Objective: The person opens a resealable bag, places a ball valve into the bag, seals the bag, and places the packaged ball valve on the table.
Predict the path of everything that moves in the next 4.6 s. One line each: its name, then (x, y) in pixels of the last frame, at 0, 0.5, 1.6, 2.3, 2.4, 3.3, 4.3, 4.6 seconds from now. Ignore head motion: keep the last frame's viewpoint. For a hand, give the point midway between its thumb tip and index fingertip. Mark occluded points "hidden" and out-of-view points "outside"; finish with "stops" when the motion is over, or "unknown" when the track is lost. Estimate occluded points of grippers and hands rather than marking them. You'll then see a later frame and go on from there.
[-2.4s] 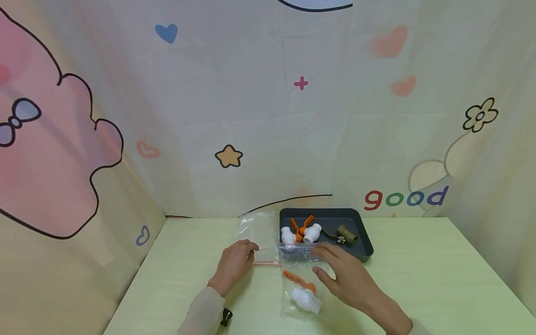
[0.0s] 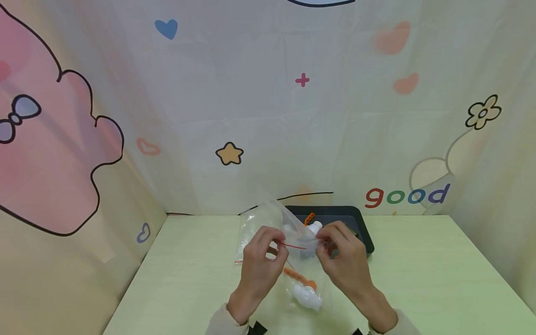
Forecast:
clear resealable bag with red zip: (289, 226) (294, 226) (290, 261) stops
left hand: (284, 239) (278, 242) (274, 245) (275, 244) (275, 244) (277, 245) stops
right hand: (318, 237) (326, 239) (325, 220) (324, 222) (324, 223) (323, 228) (335, 218) (345, 217)

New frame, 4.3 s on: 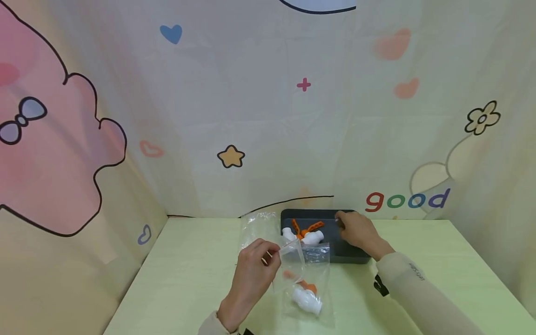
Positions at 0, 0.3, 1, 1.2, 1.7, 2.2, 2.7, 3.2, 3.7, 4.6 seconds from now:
brass ball valve: hidden (354, 237) (340, 232) (338, 229) (337, 221) (326, 227) (305, 246) (304, 249) (300, 252) (298, 256)
left hand: (279, 248) (281, 248) (280, 247) (280, 246) (282, 244) (284, 242) (284, 240) (284, 239) (289, 239) (291, 240)
right hand: (336, 221) (345, 220) (340, 222) (340, 220) (344, 220) (340, 235) (321, 254) (313, 253) (306, 252) (301, 253)

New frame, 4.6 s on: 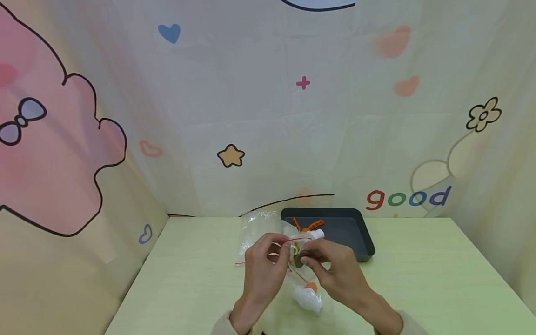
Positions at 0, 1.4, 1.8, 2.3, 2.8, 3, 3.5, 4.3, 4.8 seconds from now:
clear resealable bag with red zip: (295, 260) (290, 264) (289, 261) (289, 261) (292, 266) (301, 268) (305, 269) (306, 276) (306, 276)
brass ball valve: (298, 255) (285, 279) (283, 278) (283, 279) (291, 281) (309, 284) (314, 283) (313, 291) (312, 291)
left hand: (291, 239) (278, 232) (276, 231) (277, 233) (274, 234) (274, 236) (294, 235) (309, 247) (306, 247)
right hand: (301, 252) (311, 253) (302, 270) (299, 265) (307, 247) (310, 240) (319, 238) (315, 247) (315, 247)

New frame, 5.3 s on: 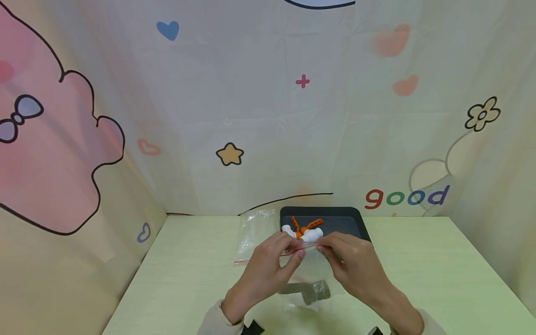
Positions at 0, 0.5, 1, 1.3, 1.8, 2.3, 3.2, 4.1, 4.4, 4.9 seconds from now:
left hand: (303, 248) (300, 249) (299, 248) (298, 250) (295, 251) (293, 251) (294, 252) (301, 251) (304, 252) (307, 250)
right hand: (316, 245) (318, 243) (319, 242) (323, 242) (325, 242) (328, 241) (325, 240) (321, 244) (319, 245) (315, 246)

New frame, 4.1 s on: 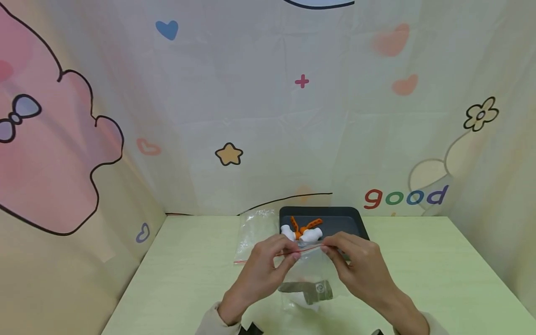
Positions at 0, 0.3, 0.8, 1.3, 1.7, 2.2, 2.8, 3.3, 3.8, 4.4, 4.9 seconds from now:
clear resealable bag with red zip: (307, 276) (308, 278) (306, 279) (308, 276) (310, 275) (313, 274) (317, 272) (319, 271) (321, 271) (322, 270) (326, 271)
brass ball valve: (314, 291) (316, 292) (312, 294) (314, 289) (316, 289) (321, 288) (325, 285) (328, 285) stops
left hand: (300, 251) (303, 252) (307, 250) (299, 252) (294, 251) (293, 252) (291, 252) (290, 253) (288, 252) (285, 254) (295, 252)
right hand: (321, 244) (319, 245) (315, 246) (320, 244) (323, 242) (326, 240) (330, 239) (334, 238) (338, 237) (341, 237) (355, 239)

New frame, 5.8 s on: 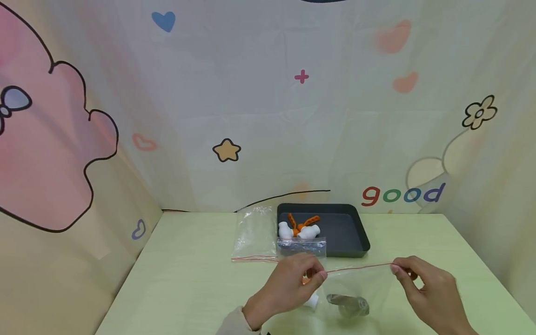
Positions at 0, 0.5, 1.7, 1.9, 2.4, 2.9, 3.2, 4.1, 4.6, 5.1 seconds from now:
clear resealable bag with red zip: (353, 294) (348, 286) (347, 274) (348, 276) (348, 275) stops
brass ball valve: (352, 305) (352, 306) (353, 292) (353, 290) (354, 288) (354, 289) (354, 289) hidden hidden hidden
left hand: (323, 269) (318, 258) (317, 239) (318, 242) (307, 237) (283, 234) (271, 236) (262, 246) (260, 248) (258, 239)
right hand: (385, 261) (373, 250) (360, 230) (359, 233) (358, 232) (350, 227) (337, 232) (309, 252) stops

